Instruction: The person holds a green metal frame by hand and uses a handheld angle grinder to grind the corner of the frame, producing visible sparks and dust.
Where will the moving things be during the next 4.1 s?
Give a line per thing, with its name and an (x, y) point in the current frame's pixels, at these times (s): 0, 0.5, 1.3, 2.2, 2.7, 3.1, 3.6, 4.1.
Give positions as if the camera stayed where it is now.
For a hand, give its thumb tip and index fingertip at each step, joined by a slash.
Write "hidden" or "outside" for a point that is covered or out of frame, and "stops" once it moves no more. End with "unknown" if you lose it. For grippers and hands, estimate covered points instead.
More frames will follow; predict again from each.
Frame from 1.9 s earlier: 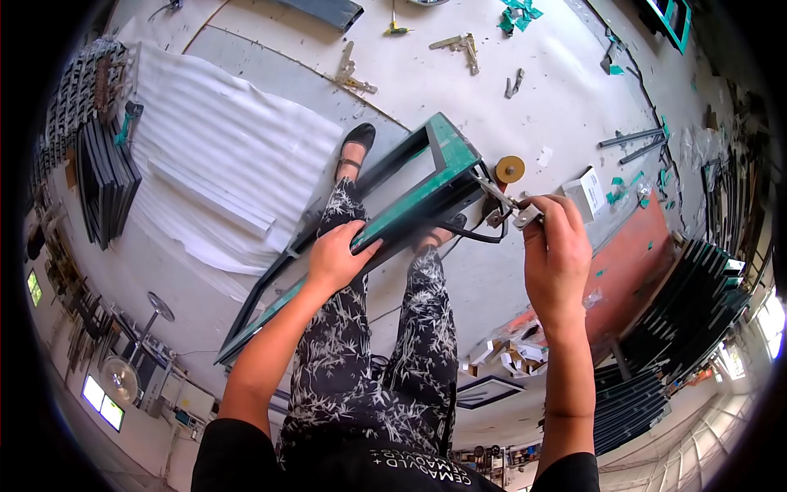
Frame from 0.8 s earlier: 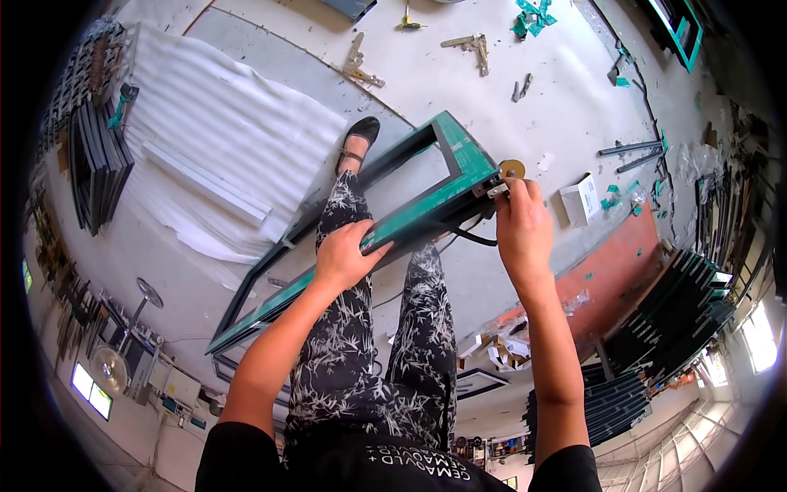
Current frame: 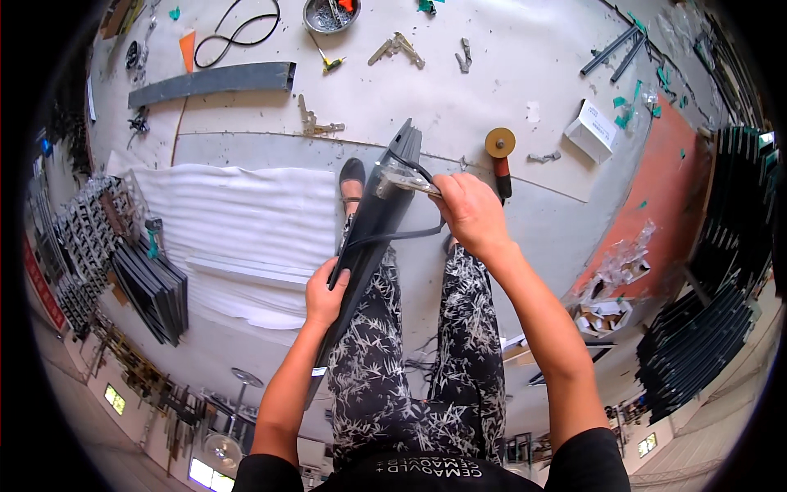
green and black metal window frame: (366, 240) (353, 249) (353, 259) (361, 245) (338, 242) (331, 238) (307, 199) (346, 253)
red angle grinder: (500, 161) (500, 161) (500, 161) (500, 161) (500, 161) (500, 161) (499, 160) (504, 265)
silver window hinge arm: (408, 181) (394, 199) (402, 202) (388, 211) (359, 197) (304, 201) (156, 309) (359, 179)
left hand: (347, 271)/(339, 260) (339, 274)/(334, 265) (341, 235)/(333, 208) (360, 196)/(355, 188) (316, 267)/(308, 264) (289, 267)/(292, 281) (261, 305)/(269, 280) (314, 267)/(311, 278)
right hand: (435, 199)/(440, 189) (418, 232)/(443, 235) (442, 240)/(448, 228) (478, 255)/(465, 248) (508, 276)/(501, 277) (525, 218)/(524, 218) (488, 169)/(502, 161) (496, 277)/(501, 266)

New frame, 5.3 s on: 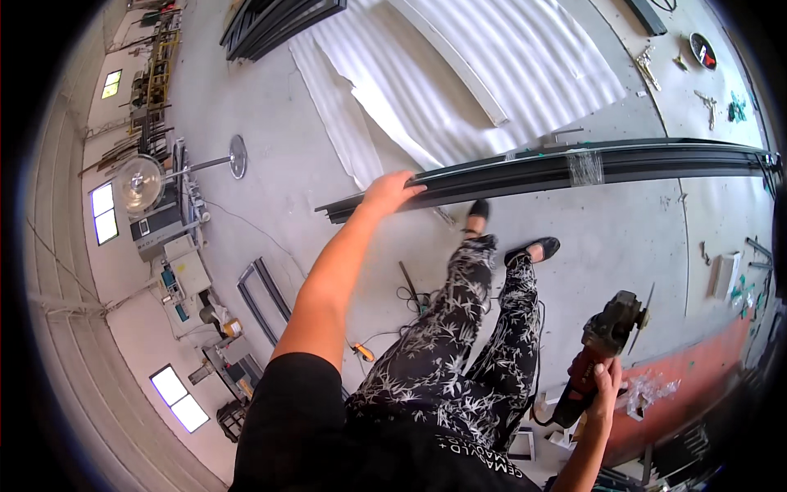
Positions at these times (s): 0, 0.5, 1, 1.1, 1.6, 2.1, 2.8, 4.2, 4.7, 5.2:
green and black metal window frame: (541, 170) (582, 183) (573, 213) (560, 212) (555, 241) (560, 272) (603, 284) (605, 292) (603, 290) (590, 288)
red angle grinder: (596, 353) (562, 398) (504, 386) (503, 388) (499, 398) (486, 406) (520, 423) (513, 353) (522, 343) (532, 350)
left hand: (424, 188)/(412, 180) (511, 185)/(499, 170) (525, 207)/(514, 201) (528, 206)/(514, 201) (539, 238)/(527, 230) (550, 274)/(539, 266) (634, 287)/(621, 275) (632, 298)/(618, 290) (631, 295)/(619, 289) (630, 289)/(619, 283)
right hand: (598, 366)/(594, 348) (568, 405)/(565, 377) (518, 379)/(499, 364) (511, 380)/(499, 365) (494, 391)/(492, 374) (469, 400)/(467, 378) (486, 413)/(488, 394) (501, 352)/(503, 336) (513, 342)/(513, 326) (515, 344)/(514, 327)

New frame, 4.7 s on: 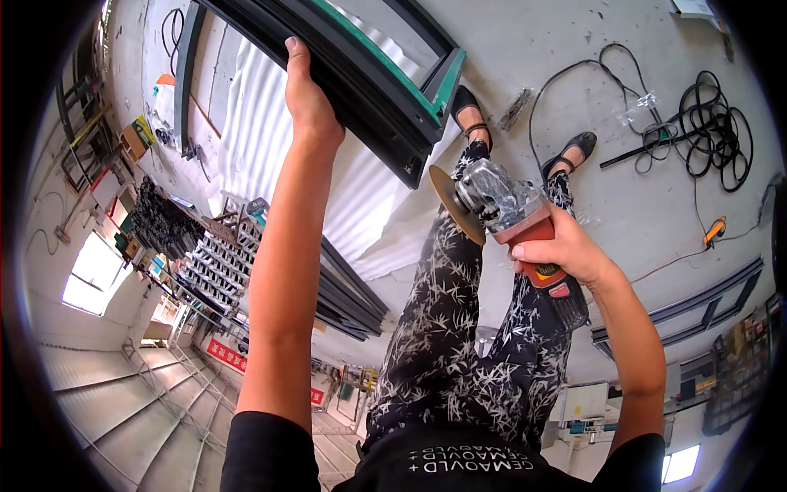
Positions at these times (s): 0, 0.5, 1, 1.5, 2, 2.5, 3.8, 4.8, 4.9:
green and black metal window frame: (357, 71) (383, 85) (433, 54) (443, 55) (443, 55) (442, 55) (437, 57) (424, 64) (425, 63)
red angle grinder: (519, 231) (524, 227) (551, 220) (569, 210) (568, 203) (569, 205) (568, 197) (559, 197) (558, 196)
left hand: (299, 37)/(339, 36) (305, 35)/(348, 29) outside/(374, 11) outside/(369, 9) outside/(366, 11) outside/(367, 13) outside/(362, 13) outside/(358, 15) outside/(358, 17)
right hand: (517, 249)/(512, 221) (521, 247)/(516, 218) (550, 237)/(540, 219) (569, 226)/(560, 212) (563, 221)/(554, 206) (565, 220)/(558, 206) (565, 216)/(554, 199) (557, 211)/(552, 195) (556, 211)/(551, 194)

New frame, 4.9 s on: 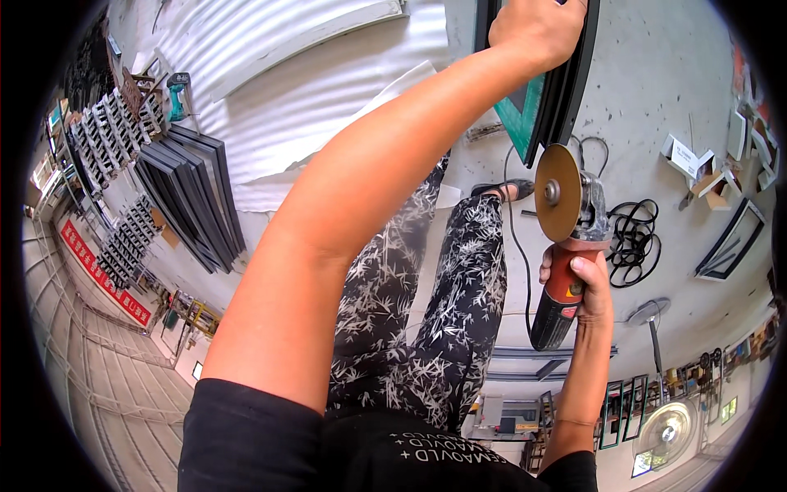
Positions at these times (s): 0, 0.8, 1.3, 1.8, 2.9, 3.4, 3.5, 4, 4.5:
right hand: (575, 261)/(556, 241) (580, 256)/(559, 235) (585, 252)/(560, 231) (587, 247)/(560, 226) (575, 259)/(554, 239) (580, 251)/(559, 231) (582, 251)/(560, 229) (579, 247)/(558, 226) (582, 261)/(559, 234)

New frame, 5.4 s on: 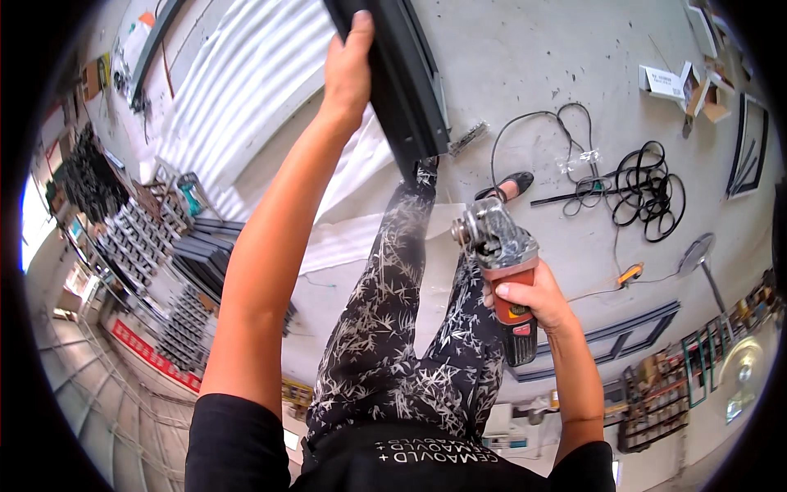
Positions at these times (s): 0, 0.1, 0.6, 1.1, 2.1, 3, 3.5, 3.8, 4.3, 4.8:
green and black metal window frame: (396, 68) (390, 68) (362, 55) (386, 68) (464, 83) (474, 83) stops
red angle grinder: (507, 268) (500, 271) (470, 278) (478, 256) (561, 224) (557, 215) (555, 216) (556, 217) (551, 216) (549, 217)
left hand: (362, 14)/(379, 21) (354, 18)/(375, 25) (326, 17)/(350, 28) (348, 10)/(371, 23) outside/(419, 18) outside/(425, 14) outside/(426, 14) outside/(425, 12) outside/(421, 13) outside/(418, 11)
right hand: (501, 287)/(491, 265) (494, 293)/(485, 268) (469, 303)/(460, 263) (478, 272)/(466, 247) (561, 235)/(548, 223) (556, 226)/(543, 215) (555, 225)/(542, 213) (554, 231)/(543, 219) (549, 229)/(539, 217) (545, 229)/(534, 215)

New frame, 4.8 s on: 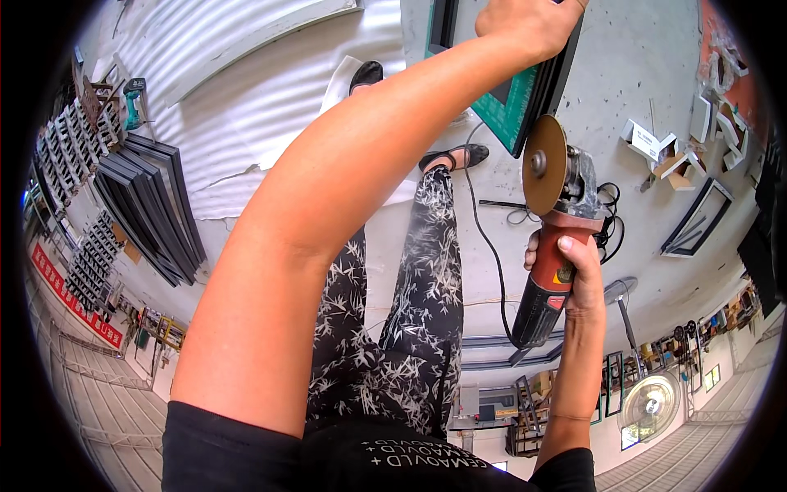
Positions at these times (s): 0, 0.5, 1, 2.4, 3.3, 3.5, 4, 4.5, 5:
green and black metal window frame: (531, 80) (535, 81) (533, 84) (540, 84) (538, 86) (541, 88) (533, 79) (498, 50) (478, 42)
red angle grinder: (563, 229) (566, 226) (557, 247) (551, 257) (557, 235) (559, 235) (550, 265) (521, 253) (507, 231)
left hand: outside outside (590, 2)/(520, 1) (593, 7)/(525, 7) (595, 16)/(529, 9) (602, 11)/(532, 4) (587, 14)/(513, 5) outside outside
right hand: (564, 240)/(543, 222) (564, 238)/(544, 218) (561, 258)/(543, 239) (550, 268)/(536, 250) (555, 246)/(540, 227) (553, 246)/(541, 228) (547, 276)/(532, 260) (519, 264)/(503, 246) (510, 249)/(493, 224)

